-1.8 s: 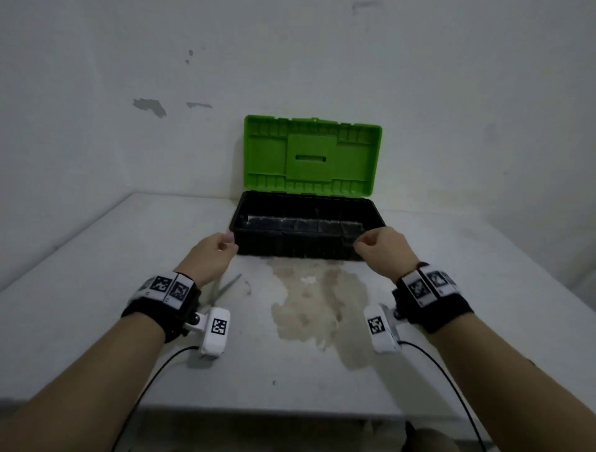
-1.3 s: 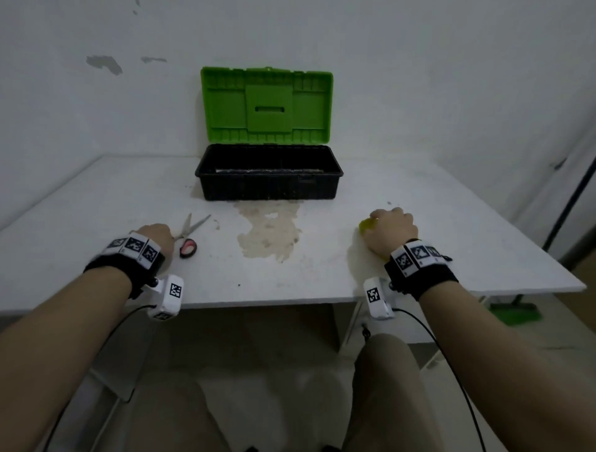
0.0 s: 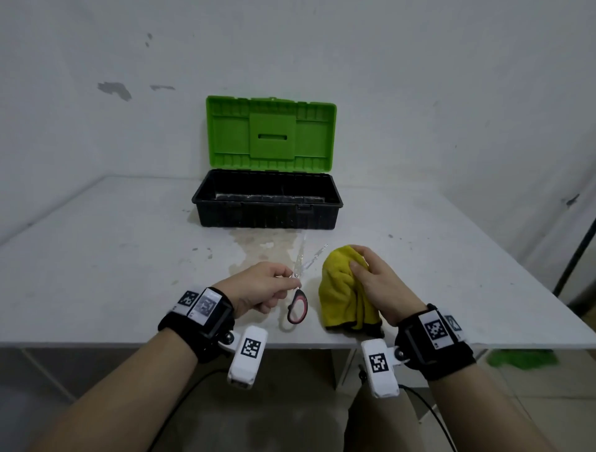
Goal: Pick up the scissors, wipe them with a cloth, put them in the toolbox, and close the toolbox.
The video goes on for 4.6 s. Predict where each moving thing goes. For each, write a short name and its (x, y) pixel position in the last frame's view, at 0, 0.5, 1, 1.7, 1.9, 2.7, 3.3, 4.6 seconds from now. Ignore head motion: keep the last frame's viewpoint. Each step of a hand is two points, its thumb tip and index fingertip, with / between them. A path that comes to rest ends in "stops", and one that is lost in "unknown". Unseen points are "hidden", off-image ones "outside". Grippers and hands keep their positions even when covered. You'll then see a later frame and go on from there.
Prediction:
scissors with red and black handles: (299, 281) (303, 281) (314, 287) (317, 284) (314, 285) (311, 286) (313, 288) (307, 283)
yellow cloth with dark edge: (345, 290) (341, 294) (333, 296) (341, 301) (339, 294) (358, 271) (362, 273) (344, 289)
left hand: (298, 283)/(294, 286) (308, 282)/(303, 296) (319, 288)/(311, 301) (323, 287)/(316, 301) (319, 290)/(311, 303) (316, 291)/(310, 304) (318, 295)/(307, 309) (302, 292)/(299, 290)
right hand: (351, 259)/(340, 253) (335, 266)/(334, 266) (317, 281)/(316, 276) (326, 273)/(327, 271) (333, 263)/(334, 262) (354, 248)/(355, 249) (360, 247)/(361, 249) (340, 259)/(342, 260)

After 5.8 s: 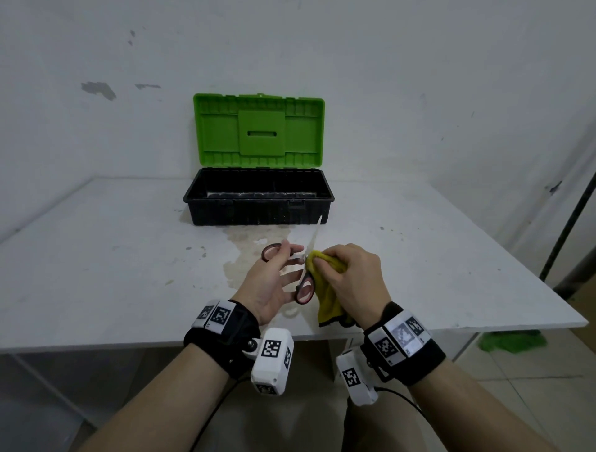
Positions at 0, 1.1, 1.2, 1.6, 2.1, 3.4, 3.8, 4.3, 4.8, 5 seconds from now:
scissors with red and black handles: (304, 260) (294, 264) (294, 265) (293, 269) (291, 271) (304, 269) stops
yellow cloth with dark edge: (327, 289) (315, 286) (314, 284) (312, 284) (310, 298) (326, 293) (326, 295) (320, 293) (326, 301) (324, 304)
left hand: (286, 240)/(303, 249) (263, 243)/(277, 253) (264, 246)/(278, 255) (258, 244)/(270, 254) (260, 246)/(273, 255) (268, 248)/(280, 256) (287, 258)/(297, 263) (291, 257)/(298, 263) (293, 262)/(301, 270) (289, 259)/(301, 269)
right hand: (317, 257)/(320, 258) (303, 264)/(305, 259) (303, 264)/(307, 258) (304, 257)/(306, 259) (299, 268)/(302, 267) (321, 259)/(323, 256) (308, 265)/(311, 266) (308, 261)/(310, 263) (315, 266)/(320, 269) (315, 269)/(319, 270)

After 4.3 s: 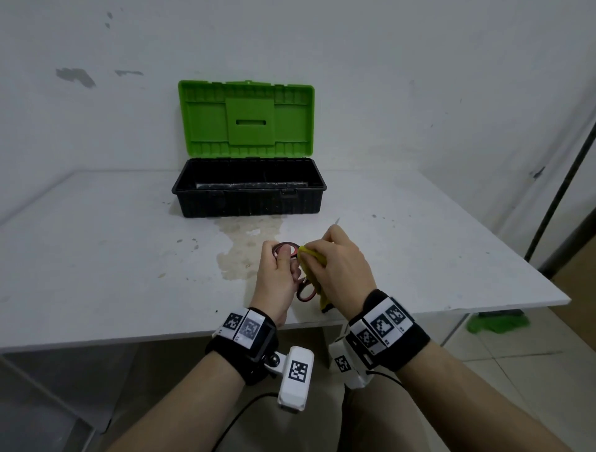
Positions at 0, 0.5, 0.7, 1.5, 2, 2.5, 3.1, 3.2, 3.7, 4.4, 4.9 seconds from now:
scissors with red and black handles: (298, 260) (301, 261) (300, 261) (307, 259) (312, 249) (314, 239) (308, 247) (305, 244) (292, 243) (299, 262) (306, 264)
yellow cloth with dark edge: (317, 281) (322, 289) (320, 291) (325, 277) (331, 281) (330, 275) (329, 278) (330, 277) (336, 273) (332, 274) (327, 278)
left hand: (285, 246)/(293, 251) (288, 250)/(296, 259) (284, 248)/(297, 257) (287, 249)/(298, 252) (280, 246)/(292, 249) (275, 233)/(284, 247) (310, 249)/(319, 245) (308, 247)/(313, 245) (293, 241)/(296, 249) (304, 264)/(290, 265) (306, 260)/(302, 268)
right hand: (303, 249)/(305, 251) (310, 254)/(315, 257) (310, 257)/(314, 258) (311, 258)/(314, 257) (324, 247)/(325, 243) (323, 248)/(323, 245) (315, 250)/(315, 247) (319, 247)/(321, 245) (328, 242)/(331, 240) (323, 245)/(325, 241) (315, 255)/(315, 246)

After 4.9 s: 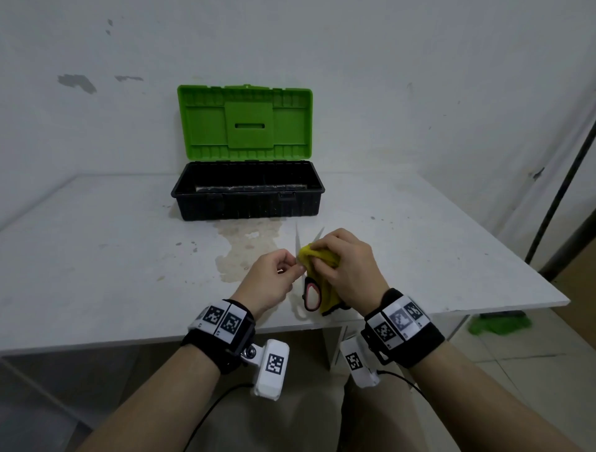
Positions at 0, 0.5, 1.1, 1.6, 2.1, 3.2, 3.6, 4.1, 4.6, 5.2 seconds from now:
scissors with red and black handles: (303, 267) (305, 263) (309, 268) (308, 266) (304, 257) (297, 262) (295, 262) (300, 250) (306, 271) (308, 287)
yellow cloth with dark edge: (324, 280) (326, 272) (327, 283) (324, 287) (324, 282) (348, 265) (343, 278) (337, 277) (328, 282) (329, 284)
left hand: (303, 263)/(299, 270) (309, 265)/(301, 273) (312, 271)/(304, 277) (310, 268)/(303, 273) (307, 260)/(297, 263) (300, 272)/(295, 266) (298, 264)/(293, 270) (301, 250)/(296, 259) (309, 270)/(306, 277) (315, 280)/(311, 289)
right hand: (311, 257)/(312, 248) (318, 244)/(321, 238) (320, 253)/(322, 248) (316, 258)/(318, 253) (318, 255)/(321, 250) (361, 228)/(361, 231) (342, 240)/(345, 245) (325, 247)/(327, 242) (312, 260)/(310, 254) (315, 256)/(314, 251)

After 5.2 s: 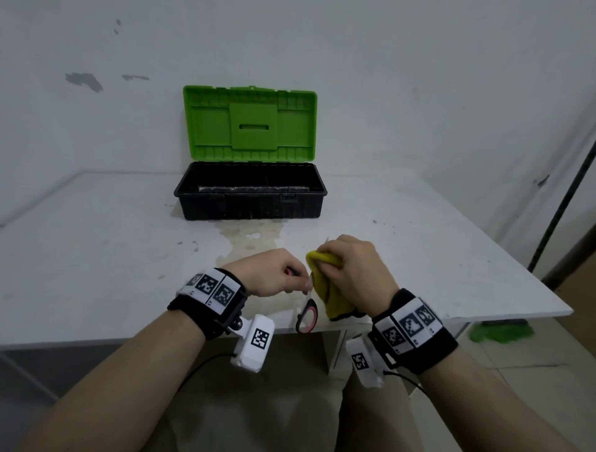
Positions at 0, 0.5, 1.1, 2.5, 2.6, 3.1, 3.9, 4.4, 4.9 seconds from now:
scissors with red and black handles: (308, 290) (307, 276) (309, 276) (317, 270) (314, 266) (313, 259) (309, 252) (307, 257) (312, 254)
yellow cloth with dark edge: (330, 287) (325, 292) (328, 295) (322, 283) (317, 284) (338, 277) (328, 293) (313, 284) (329, 291)
left hand: (315, 283)/(311, 292) (307, 274)/(307, 281) (307, 272)/(307, 281) (298, 255)/(303, 254) (294, 254)/(298, 254) (290, 252)/(302, 252) (300, 246)/(308, 257) (286, 240)/(303, 251) (305, 256)/(308, 268)
right hand: (316, 258)/(315, 254) (308, 264)/(307, 259) (309, 265)/(311, 259) (305, 265)/(306, 261) (301, 268)/(303, 265) (332, 246)/(333, 243) (308, 271)/(308, 267) (294, 273)/(294, 268) (313, 257)/(313, 255)

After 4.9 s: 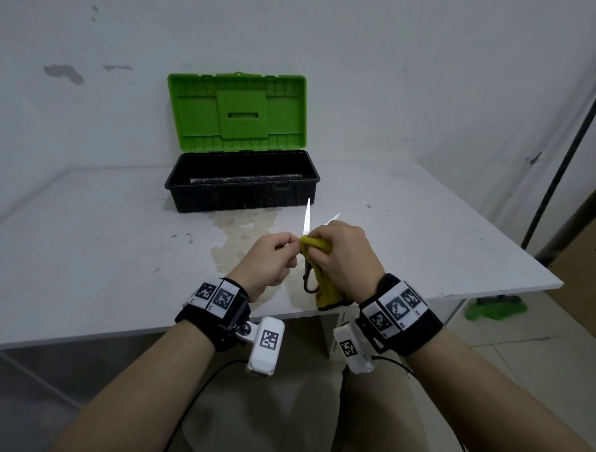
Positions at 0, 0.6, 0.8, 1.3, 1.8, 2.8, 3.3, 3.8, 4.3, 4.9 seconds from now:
scissors with red and black handles: (305, 240) (299, 237) (288, 231) (294, 230) (302, 223) (296, 205) (298, 200) (292, 207) (287, 190) (244, 148)
yellow cloth with dark edge: (323, 275) (346, 252) (348, 246) (321, 272) (366, 232) (381, 230) stops
left hand: (299, 242)/(303, 254) (299, 242)/(297, 248) (289, 234)/(284, 241) (291, 232)/(297, 246) (298, 224)/(304, 236) (287, 205)/(295, 212) (273, 222)/(281, 225) (276, 228)/(283, 231) (276, 208)/(282, 213) (170, 155)/(171, 159)
right hand: (306, 243)/(307, 241) (339, 220)/(338, 219) (342, 212)/(340, 211) (307, 241)/(305, 239) (359, 205)/(359, 204) (311, 227)/(311, 235) (314, 222)/(310, 227) (302, 221)/(309, 218) (283, 205)/(302, 223) (238, 155)/(257, 167)

